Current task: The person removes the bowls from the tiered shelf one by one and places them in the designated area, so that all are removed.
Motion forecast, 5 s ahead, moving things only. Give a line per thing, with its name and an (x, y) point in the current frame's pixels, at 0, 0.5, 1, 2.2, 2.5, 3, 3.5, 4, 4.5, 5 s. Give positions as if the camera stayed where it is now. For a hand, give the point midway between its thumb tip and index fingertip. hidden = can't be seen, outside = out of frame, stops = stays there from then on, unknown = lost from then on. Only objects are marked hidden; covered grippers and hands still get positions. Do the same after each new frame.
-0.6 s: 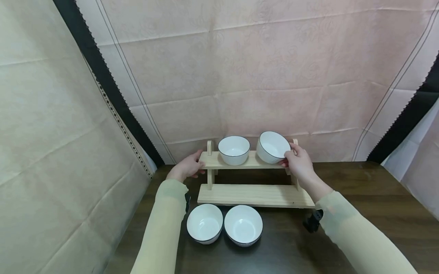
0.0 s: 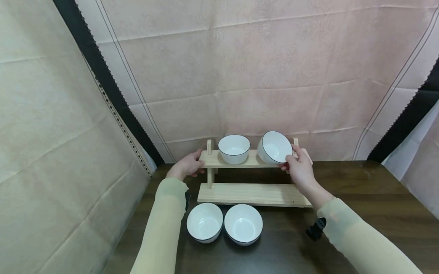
white bowl with dark rim: (274, 148) (272, 156) (276, 172) (290, 219) (289, 222) (289, 226) (287, 228) stops
right hand: (287, 150) (284, 156) (288, 168) (297, 209) (295, 210) (295, 212) (292, 213) stops

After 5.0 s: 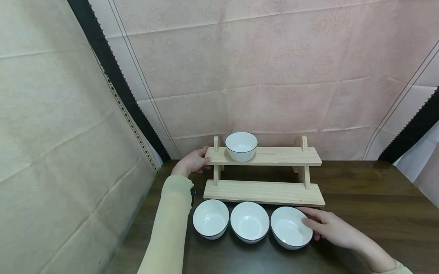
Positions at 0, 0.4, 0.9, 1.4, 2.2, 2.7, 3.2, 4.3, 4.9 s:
right hand: (298, 214) (300, 210) (301, 205) (296, 196) (267, 172) (262, 145) (253, 139) (249, 141) (251, 143)

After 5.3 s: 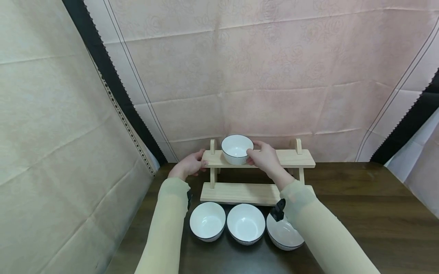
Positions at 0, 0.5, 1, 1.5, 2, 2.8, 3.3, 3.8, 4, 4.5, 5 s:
white bowl with dark rim: (237, 149) (238, 149) (238, 149) (239, 149) (241, 150) (260, 172) (287, 189) (315, 208) (324, 217) (335, 223) (333, 230)
right hand: (248, 146) (249, 147) (248, 147) (249, 147) (252, 148) (270, 166) (296, 181) (321, 195) (328, 201) (337, 206) (332, 212)

